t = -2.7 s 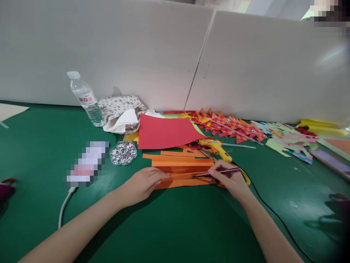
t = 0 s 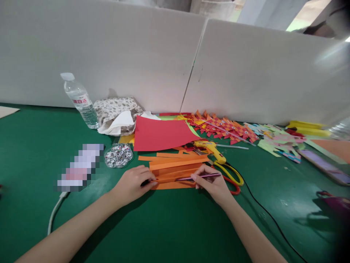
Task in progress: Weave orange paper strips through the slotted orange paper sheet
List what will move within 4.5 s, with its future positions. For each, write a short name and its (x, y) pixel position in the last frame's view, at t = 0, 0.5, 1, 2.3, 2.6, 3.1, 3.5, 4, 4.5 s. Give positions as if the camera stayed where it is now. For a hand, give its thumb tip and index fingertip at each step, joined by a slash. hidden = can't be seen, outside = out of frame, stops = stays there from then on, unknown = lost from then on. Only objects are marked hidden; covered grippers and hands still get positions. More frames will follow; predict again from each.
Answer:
slim purple craft knife: (199, 177) (183, 180) (202, 175) (184, 180) (195, 177) (187, 180) (189, 178) (183, 181) (199, 175)
right hand: (192, 175)/(196, 180) (176, 178)/(180, 182) (193, 172)/(199, 177) (177, 180)/(181, 183) (187, 176)/(192, 180) (180, 179)/(183, 182) (182, 176)/(186, 181) (176, 180)/(179, 183) (190, 172)/(193, 178)

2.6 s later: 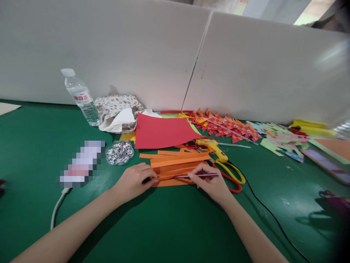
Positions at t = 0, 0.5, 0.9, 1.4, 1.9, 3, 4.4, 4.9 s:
slim purple craft knife: (196, 175) (189, 178) (191, 176) (184, 179) (201, 173) (206, 175) (185, 180) (190, 178)
right hand: (189, 174)/(193, 178) (181, 176)/(185, 180) (184, 174)/(187, 179) (177, 178)/(180, 181) (192, 170)/(195, 176) (197, 171)/(202, 178) (177, 180)/(179, 183) (182, 176)/(186, 181)

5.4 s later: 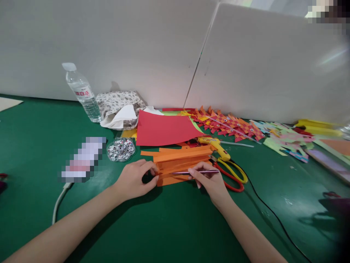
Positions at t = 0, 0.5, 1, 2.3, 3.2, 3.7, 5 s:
slim purple craft knife: (196, 172) (192, 174) (190, 176) (193, 174) (188, 177) stops
right hand: (189, 169)/(192, 174) (184, 173)/(185, 174) (182, 175)/(185, 178) (184, 173)/(189, 178) (179, 178)/(182, 180) stops

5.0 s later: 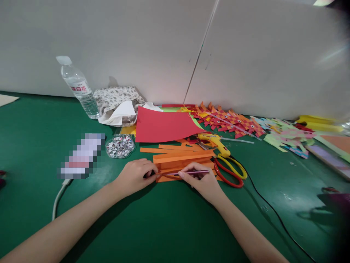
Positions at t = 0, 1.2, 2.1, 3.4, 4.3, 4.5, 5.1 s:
slim purple craft knife: (188, 173) (193, 171) (189, 172) (188, 172) (186, 171) (182, 166) (183, 168)
left hand: (158, 173)/(156, 174) (158, 174)/(155, 175) (159, 173)/(157, 172) (156, 175)/(152, 174) (154, 174)/(144, 176) (154, 175)/(151, 174) (154, 176)/(154, 175)
right hand: (179, 172)/(183, 176) (185, 170)/(188, 174) (182, 171)/(185, 175) (180, 171)/(183, 175) (177, 170)/(182, 174) (172, 167)/(178, 171) (171, 166)/(176, 172)

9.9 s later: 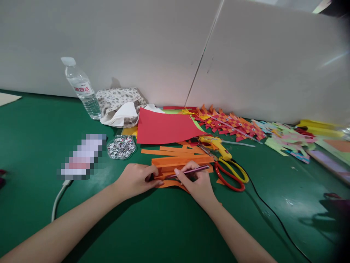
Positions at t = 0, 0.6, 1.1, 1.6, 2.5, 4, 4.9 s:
pleated orange paper sheet: (182, 168) (182, 168) (181, 168) (181, 170) (178, 159) (180, 164) (178, 154)
slim purple craft knife: (188, 172) (188, 172) (187, 171) (188, 172) (186, 175) (187, 175) (205, 171)
left hand: (161, 181)/(153, 177) (161, 181)/(153, 177) (159, 181)/(152, 182) (159, 181)/(151, 183) (161, 175)/(154, 177) (154, 177)/(152, 175) (154, 167)/(151, 170)
right hand: (176, 170)/(182, 177) (175, 171)/(182, 176) (175, 171)/(182, 175) (177, 170)/(185, 176) (175, 174)/(174, 173) (179, 175)/(177, 174) (199, 165)/(189, 157)

